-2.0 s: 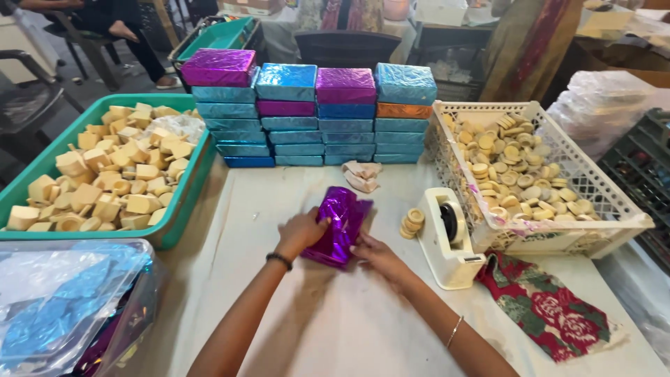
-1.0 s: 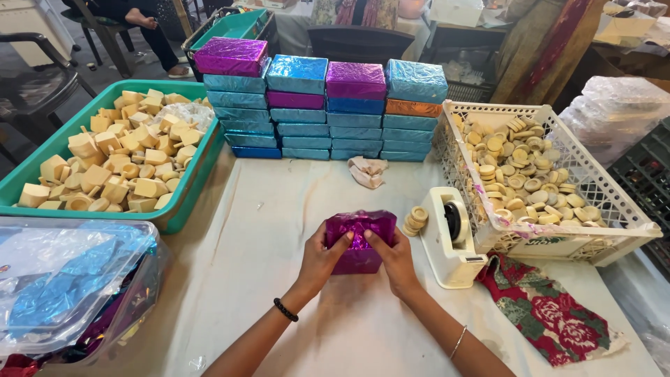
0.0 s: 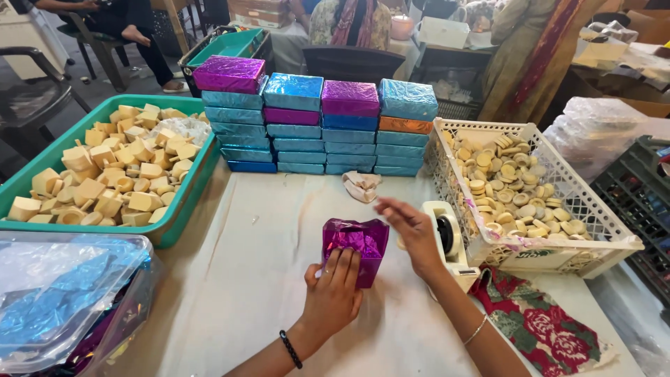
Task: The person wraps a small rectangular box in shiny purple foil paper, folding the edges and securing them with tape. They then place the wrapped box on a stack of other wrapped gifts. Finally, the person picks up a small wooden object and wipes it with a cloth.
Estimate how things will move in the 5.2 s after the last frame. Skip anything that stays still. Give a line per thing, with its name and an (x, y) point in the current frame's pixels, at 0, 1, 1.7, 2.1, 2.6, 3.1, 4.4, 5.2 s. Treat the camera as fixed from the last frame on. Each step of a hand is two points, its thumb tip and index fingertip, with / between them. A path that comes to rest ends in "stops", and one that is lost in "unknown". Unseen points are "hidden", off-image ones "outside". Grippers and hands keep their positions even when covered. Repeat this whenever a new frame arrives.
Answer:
left hand: (355, 287)/(355, 253) (359, 272)/(357, 236) (354, 277)/(353, 241) (351, 273)/(348, 244) (330, 240)/(316, 244) (339, 238)/(330, 238) (338, 234)/(341, 236) (338, 242)/(338, 235)
right hand: (381, 218)/(374, 210) (383, 249)/(367, 240) (379, 235)/(362, 238) (378, 235)/(360, 239) (365, 246)/(357, 239) (365, 249)/(357, 238) (372, 245)/(364, 235) (367, 244)/(366, 238)

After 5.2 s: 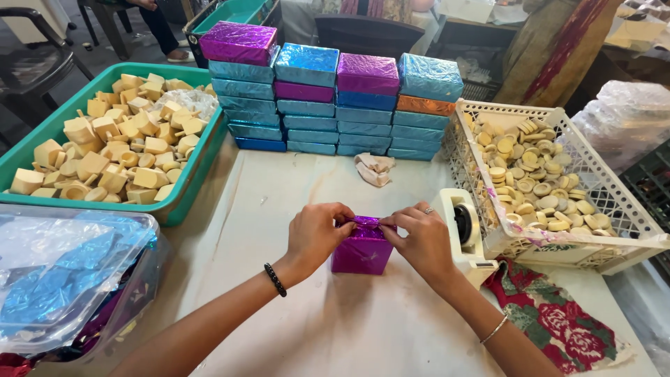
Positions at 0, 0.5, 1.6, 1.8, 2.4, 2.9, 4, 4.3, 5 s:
left hand: (352, 225)/(352, 218) (358, 230)/(361, 212) (352, 250)/(355, 235) (351, 249)/(355, 234) (350, 248)/(351, 236) stops
right hand: (383, 229)/(382, 223) (386, 233)/(390, 230) (373, 272)/(377, 229) (424, 261)/(425, 249) (483, 277)/(481, 282) (482, 285)/(492, 288) (390, 254)/(414, 234) (402, 253)/(403, 214) (480, 284)/(477, 286)

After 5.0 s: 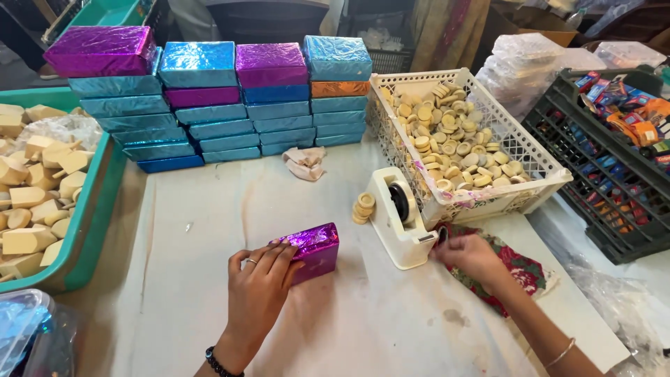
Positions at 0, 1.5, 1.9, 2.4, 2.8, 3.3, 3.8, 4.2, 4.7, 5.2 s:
purple foil-wrapped box: (309, 252) (309, 240) (300, 254) (255, 250) outside (200, 37) (192, 40) stops
left hand: (300, 262)/(290, 247) (305, 258)/(296, 244) (290, 262)/(281, 248) (214, 292)/(196, 275) (214, 293)/(214, 281) (217, 290)/(218, 278) (221, 294)/(223, 291) (220, 293)/(221, 289) (212, 297)/(215, 291) (162, 273)/(161, 264)
right hand: (432, 253)/(430, 255) (338, 239)/(364, 228) (337, 239)/(325, 199) (271, 249)/(261, 224) (212, 20)/outside (223, 58)/(220, 35) (229, 56)/(223, 32) (227, 52)/(232, 33) (215, 185)/(214, 149) (242, 222)/(234, 208)

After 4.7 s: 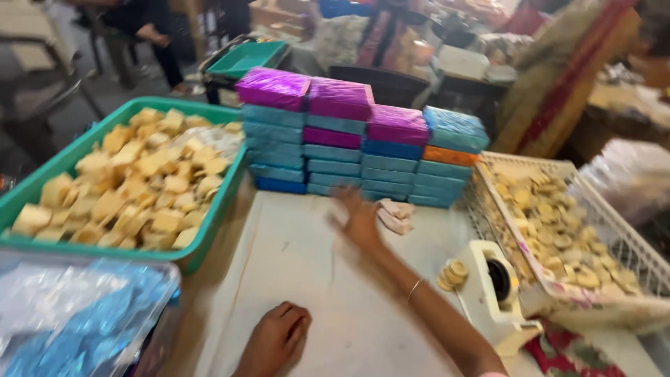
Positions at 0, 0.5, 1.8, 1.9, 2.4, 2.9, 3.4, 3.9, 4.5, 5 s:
wooden spinning top: hidden hidden (163, 165) (171, 170) (306, 234) (297, 229) stops
wooden spinning top: hidden hidden hidden hidden (219, 163) (267, 236) (277, 295) stops
left hand: (302, 323)/(304, 318) (267, 286)/(267, 278) (153, 141)/(174, 143) (143, 142)/(184, 126) (165, 136)/(214, 117) (161, 138)/(205, 115) (193, 143)/(160, 123) (157, 177)/(150, 166) (158, 187)/(118, 169) (157, 138)/(191, 157)
right hand: (326, 219)/(333, 189) (330, 259)/(326, 244) (335, 254)/(330, 241) (334, 254)/(329, 242) (334, 251)/(330, 240) (334, 251)/(331, 240) (334, 251)/(330, 239) (333, 252)/(329, 239) (335, 247)/(331, 235) (338, 248)/(334, 235)

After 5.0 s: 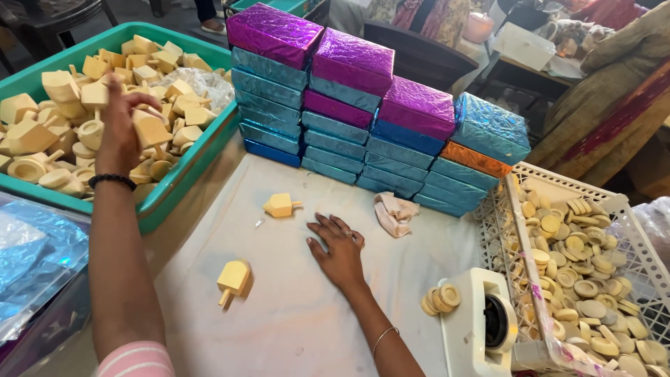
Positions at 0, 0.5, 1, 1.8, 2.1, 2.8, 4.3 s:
small pale pink cloth: (395, 214) (395, 214) (400, 206) outside (355, 373) outside outside
left hand: (108, 79)/(155, 108) (44, 108)/(55, 113) (293, 185)/(291, 166) outside outside/(369, 355) outside outside
right hand: (309, 242)/(309, 226) (320, 243)/(319, 229) (366, 227)/(383, 215) outside outside outside outside

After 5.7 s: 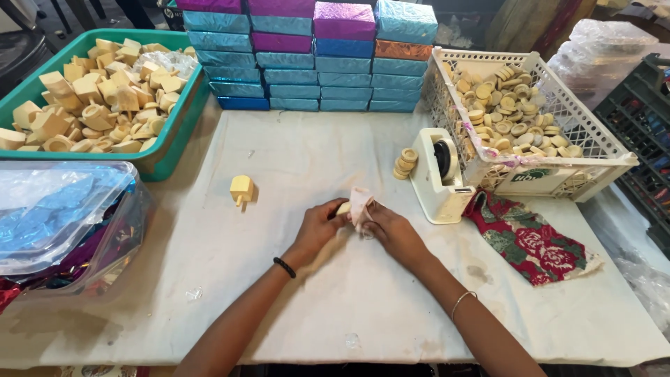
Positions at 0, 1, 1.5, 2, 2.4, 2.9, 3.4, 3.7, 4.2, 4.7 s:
small pale pink cloth: (360, 208) (369, 208) (365, 206) (369, 207) (371, 207) (375, 205) (347, 209) (361, 203) (358, 206) (359, 210)
wooden spinning top: (343, 209) (355, 212) (353, 216) (354, 215) (353, 215) (357, 215) (359, 223) (360, 227) stops
left hand: (350, 217)/(352, 204) (352, 224)/(356, 200) (342, 204)/(354, 209) (338, 202)/(358, 221) (351, 217)/(349, 194) (350, 212)/(358, 201) (360, 237)/(356, 237) (362, 240)/(346, 195) (361, 238)/(331, 184) (359, 239)/(334, 186)
right hand: (369, 226)/(366, 210) (378, 215)/(375, 205) (376, 219)/(374, 206) (381, 219)/(378, 205) (380, 219)/(379, 206) (379, 214)/(379, 205) (358, 230)/(349, 215) (371, 214)/(367, 215) (370, 218)/(366, 214) (368, 223)/(365, 216)

